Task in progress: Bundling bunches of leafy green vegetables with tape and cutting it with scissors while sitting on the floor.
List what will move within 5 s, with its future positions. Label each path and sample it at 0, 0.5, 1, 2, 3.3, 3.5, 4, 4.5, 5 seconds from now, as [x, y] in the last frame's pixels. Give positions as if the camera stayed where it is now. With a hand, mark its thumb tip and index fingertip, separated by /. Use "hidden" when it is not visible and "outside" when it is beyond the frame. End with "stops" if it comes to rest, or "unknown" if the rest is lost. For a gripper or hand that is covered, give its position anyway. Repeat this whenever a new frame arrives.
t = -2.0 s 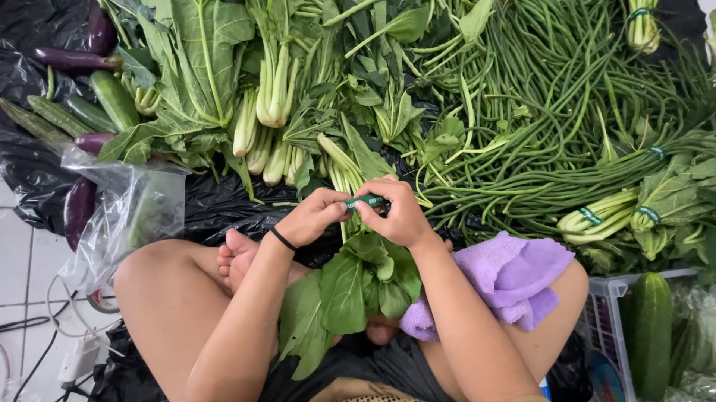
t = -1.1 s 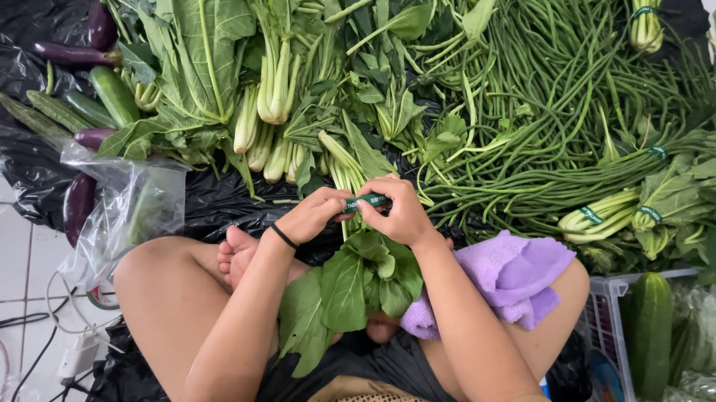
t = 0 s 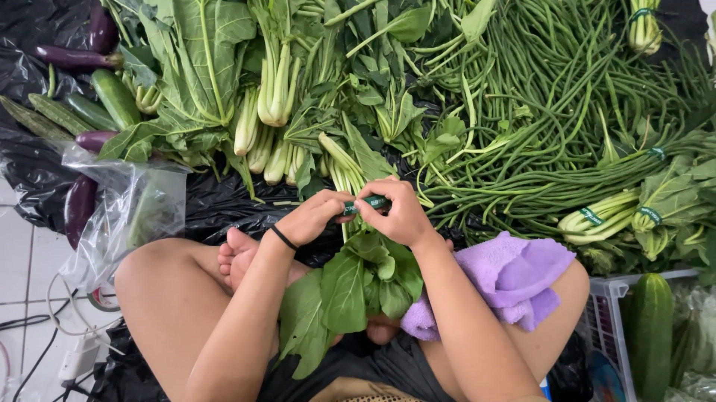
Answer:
green tape roll: [366, 205] [367, 205] [367, 204] [356, 178] [348, 178] [349, 179] [348, 180] [349, 175] [353, 174]
left hand: [342, 209]/[359, 222] [343, 214]/[353, 223] [345, 211]/[348, 223] [358, 208]/[368, 191] [358, 210]/[362, 183] stops
right hand: [358, 201]/[359, 209] [357, 202]/[362, 208] [357, 202]/[360, 206] [364, 185]/[365, 185] [358, 191]/[360, 188] [357, 193]/[360, 191] [358, 190]/[359, 188] [362, 183]/[360, 178] [371, 171]/[365, 178]

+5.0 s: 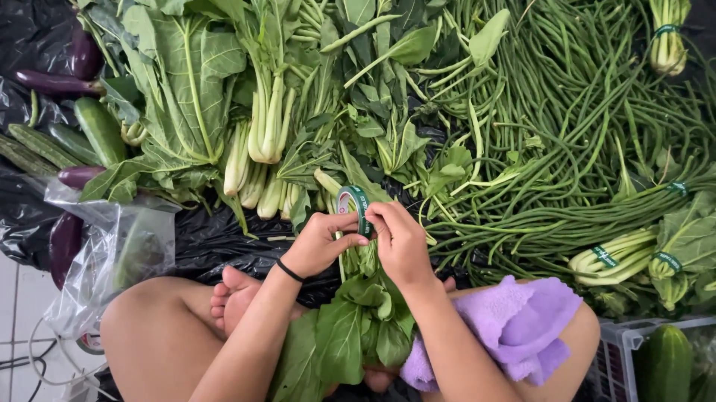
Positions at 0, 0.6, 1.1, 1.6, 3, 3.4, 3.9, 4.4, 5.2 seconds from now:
green tape roll: [354, 208] [354, 209] [355, 210] [354, 210] [352, 206] [352, 219] [351, 216] [342, 216] [340, 279]
left hand: [361, 242]/[367, 214] [362, 239]/[368, 209] [359, 239]/[367, 211] [362, 237]/[366, 209] [357, 227]/[361, 214] [359, 236]/[354, 229] [356, 220]/[353, 219] [347, 229]/[346, 224] [361, 295]/[367, 249]
right hand: [372, 210]/[366, 216] [373, 210]/[367, 208] [368, 213]/[365, 216] [369, 212]/[370, 222] [368, 213]/[364, 221] [378, 204]/[383, 209] [406, 198]/[405, 201] [407, 191]/[407, 194] [380, 222]/[385, 221]

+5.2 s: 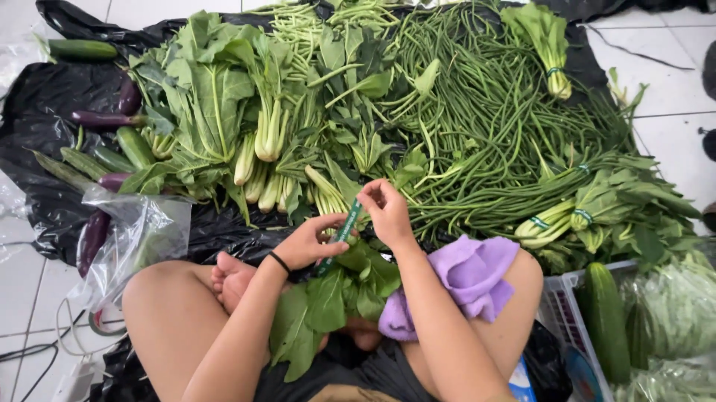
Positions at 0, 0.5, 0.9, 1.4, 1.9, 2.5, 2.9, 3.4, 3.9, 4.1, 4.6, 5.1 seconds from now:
green tape roll: [331, 243] [268, 213] [277, 223] [285, 223] [284, 225] [300, 224] [315, 232] [312, 241] [301, 239] [302, 238] [307, 238] [334, 236]
small metal scissors: hidden hidden hidden [391, 263] [391, 263] hidden hidden hidden hidden hidden [400, 252] [398, 175]
purple towel: [461, 279] [461, 279] [461, 279] [467, 308] [504, 344] [438, 304] stops
left hand: [348, 252]/[350, 220] [243, 197]/[227, 177] [255, 205]/[240, 182] [260, 203]/[247, 180] [267, 208]/[257, 183] [302, 207]/[291, 181] [326, 234]/[320, 193] [327, 242]/[325, 206] [306, 238]/[296, 192] [307, 235]/[298, 189] [321, 243]/[312, 200] [349, 244]/[348, 204]
right hand: [358, 196]/[362, 195] [324, 246]/[355, 231] [342, 257]/[349, 225] [398, 309]/[406, 270] [424, 344]/[411, 311] [392, 261]/[396, 264] [391, 252]/[394, 250] [394, 248]/[396, 250] [400, 246]/[400, 247] [400, 246]/[396, 240] [405, 257]/[402, 254] [389, 184]/[390, 168]

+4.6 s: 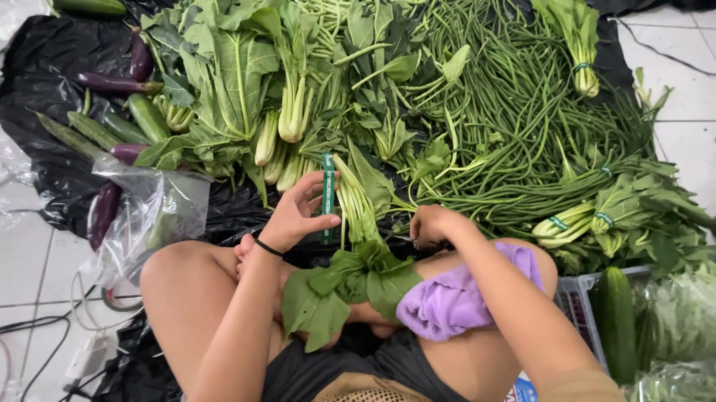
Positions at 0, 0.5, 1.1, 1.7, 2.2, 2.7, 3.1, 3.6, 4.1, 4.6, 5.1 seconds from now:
green tape roll: [328, 218] [354, 217] [357, 219] [358, 219] [361, 214] [359, 219] [360, 216] [359, 216] [358, 222] stops
small metal scissors: [412, 239] [420, 160] [401, 186] [400, 178] [408, 174] [403, 178] [408, 172] [409, 172] [401, 177] [397, 181] [391, 184]
left hand: [342, 224]/[336, 179] [369, 227]/[369, 186] [369, 222]/[372, 186] [371, 222]/[373, 188] [374, 220]/[375, 189] [376, 226]/[375, 182] [373, 219]/[375, 189] [372, 222]/[374, 189] [371, 234]/[375, 187] [374, 238]/[375, 185] [375, 237]/[377, 181]
right hand: [418, 244]/[415, 241] [412, 168]/[414, 152] [386, 188]/[395, 167] [385, 169]/[397, 161] [394, 166]/[406, 160] [387, 170]/[400, 162] [393, 163]/[406, 157] [395, 164]/[409, 158] [388, 172]/[400, 163] [384, 177]/[396, 165] [384, 179]/[394, 168]

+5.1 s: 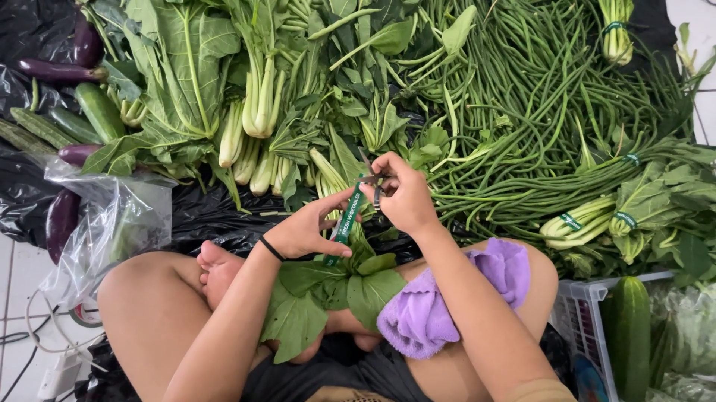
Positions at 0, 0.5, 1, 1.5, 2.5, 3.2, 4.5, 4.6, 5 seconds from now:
small metal scissors: [376, 189] [382, 180] [399, 204] [408, 217] [403, 215] [398, 215] [396, 184] [401, 192] [401, 192]
short piece of green tape: hidden hidden hidden hidden hidden [365, 192] [340, 167] [341, 166] [352, 172]
left hand: [353, 260]/[357, 188] [349, 263]/[357, 190] [347, 262]/[354, 185] [346, 264]/[356, 187] [344, 269]/[360, 195] [344, 266]/[359, 195] [343, 245]/[343, 175] [343, 246]/[341, 176] [348, 250]/[351, 181]
right hand: [365, 189]/[376, 175] [362, 188]/[377, 165] [385, 233]/[383, 193] [396, 243]/[397, 214] [394, 242]/[393, 219] [384, 238]/[385, 218] [389, 180]/[407, 164] [385, 167]/[389, 155] [363, 167]/[356, 165]

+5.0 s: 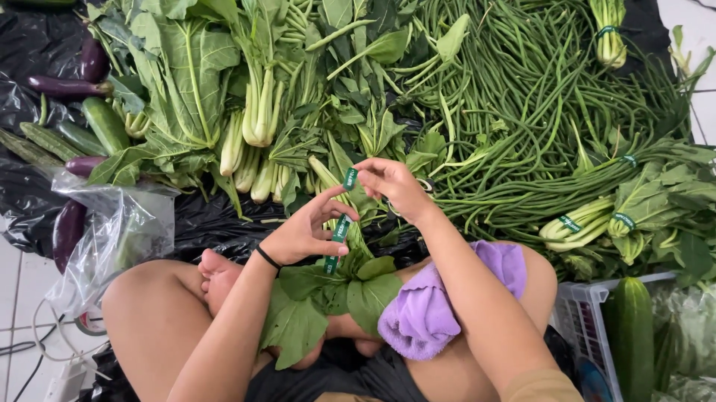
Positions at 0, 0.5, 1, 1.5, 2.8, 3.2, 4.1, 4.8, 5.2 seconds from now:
green tape roll: [336, 246] [335, 240] [293, 205] [293, 215] [283, 224] stops
bunch of leafy greens: [351, 261] [351, 261] [351, 261] [332, 271] [268, 300] [205, 375] [312, 222] [317, 212] [318, 216]
short piece of green tape: [350, 179] [367, 167] [395, 130] hidden hidden hidden [362, 129] [369, 129] [355, 131]
left hand: [347, 256]/[349, 188] [348, 252]/[344, 181] [308, 213]/[286, 170] [307, 218]/[293, 193] [199, 214]/[237, 194] outside/[70, 197] [285, 150]/[305, 138] [308, 158]/[309, 126] [304, 159]/[325, 142]
right hand: [361, 174]/[354, 172] [374, 160]/[372, 156] [360, 173]/[390, 131] [335, 199]/[346, 151] [326, 218]/[337, 171] [358, 173]/[407, 127] [331, 180]/[368, 134] [338, 177]/[375, 134] [325, 182]/[361, 132]

